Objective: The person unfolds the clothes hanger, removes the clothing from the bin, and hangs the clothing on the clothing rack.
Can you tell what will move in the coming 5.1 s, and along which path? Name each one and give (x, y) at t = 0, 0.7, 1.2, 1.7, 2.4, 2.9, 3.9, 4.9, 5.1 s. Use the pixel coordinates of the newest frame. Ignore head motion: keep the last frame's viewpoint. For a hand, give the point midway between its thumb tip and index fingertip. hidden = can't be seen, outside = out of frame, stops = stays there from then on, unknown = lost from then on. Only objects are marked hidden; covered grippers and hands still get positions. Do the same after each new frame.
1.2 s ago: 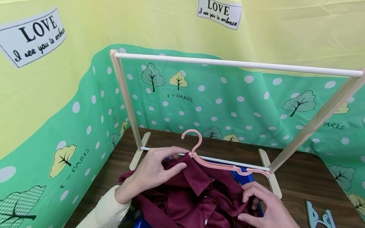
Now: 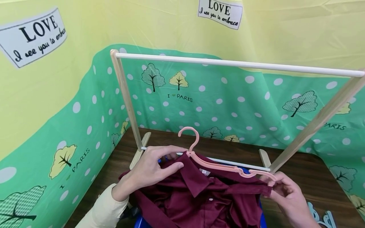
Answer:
left hand: (191, 160) (190, 157) (189, 157) (188, 158) (190, 160) (189, 158) (185, 156) stops
right hand: (273, 188) (286, 187) (284, 184) (283, 189) (272, 182) (265, 187) (276, 182) (279, 178) (282, 182)

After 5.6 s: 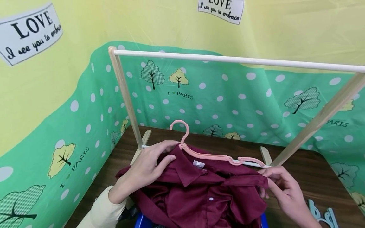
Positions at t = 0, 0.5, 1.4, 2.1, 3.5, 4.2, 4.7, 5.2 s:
pink plastic clothes hanger: (183, 146) (185, 148) (188, 151) (187, 150) (188, 153) (188, 153) (187, 152) (193, 158)
left hand: (183, 150) (185, 152) (188, 155) (188, 153) (189, 154) (189, 154) (189, 154) (193, 160)
right hand: (270, 179) (266, 178) (276, 168) (274, 171) (269, 168) (270, 165) (269, 167) (267, 165)

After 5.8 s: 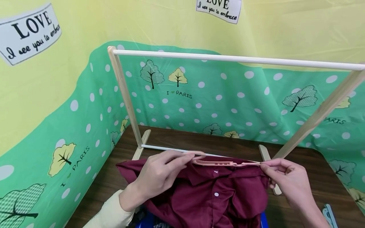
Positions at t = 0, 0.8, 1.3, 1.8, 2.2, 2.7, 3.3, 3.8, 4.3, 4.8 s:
pink plastic clothes hanger: (194, 160) (186, 153) (183, 150) (184, 151) (186, 153) (186, 150) (191, 154) (187, 152) (187, 154) (191, 155)
left hand: (194, 160) (185, 151) (184, 149) (184, 151) (186, 152) (190, 152) (195, 154) (190, 151) (188, 153) (193, 155)
right hand: (266, 165) (262, 172) (264, 162) (264, 165) (263, 165) (268, 160) (265, 156) (259, 162) (263, 162) (258, 164)

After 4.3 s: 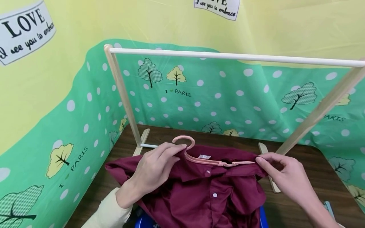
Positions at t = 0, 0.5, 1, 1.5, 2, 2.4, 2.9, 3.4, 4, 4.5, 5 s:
pink plastic clothes hanger: (186, 153) (190, 154) (193, 152) (190, 150) (187, 148) (188, 149) (191, 151) (197, 152) (206, 150) (213, 153) (217, 151)
left hand: (187, 152) (192, 154) (194, 151) (192, 148) (188, 146) (190, 148) (192, 149) (193, 151) (189, 152) (192, 156) (190, 153)
right hand: (263, 161) (257, 163) (240, 163) (231, 170) (244, 173) (245, 153) (227, 163) (235, 171) (244, 170) (234, 163) (236, 165)

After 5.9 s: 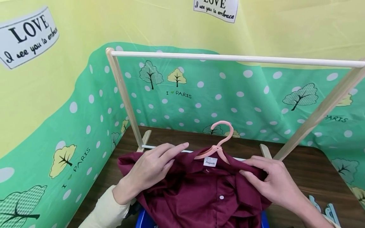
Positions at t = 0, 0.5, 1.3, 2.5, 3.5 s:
pink plastic clothes hanger: (217, 148) (218, 147) (214, 148) (212, 106) hidden
maroon button-up shirt: (204, 194) (205, 194) (203, 195) (205, 171) hidden
left hand: (185, 151) (185, 153) (192, 159) (189, 116) unknown
right hand: (245, 171) (245, 170) (243, 172) (250, 128) unknown

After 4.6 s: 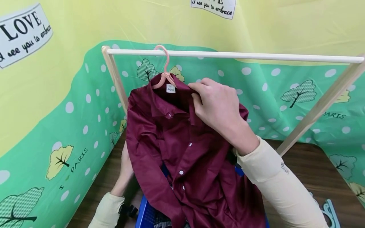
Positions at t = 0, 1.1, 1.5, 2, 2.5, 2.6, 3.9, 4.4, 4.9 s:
maroon button-up shirt: hidden (190, 155) (190, 155) (190, 155) (190, 155) (190, 156) (199, 147) (197, 149) (197, 150)

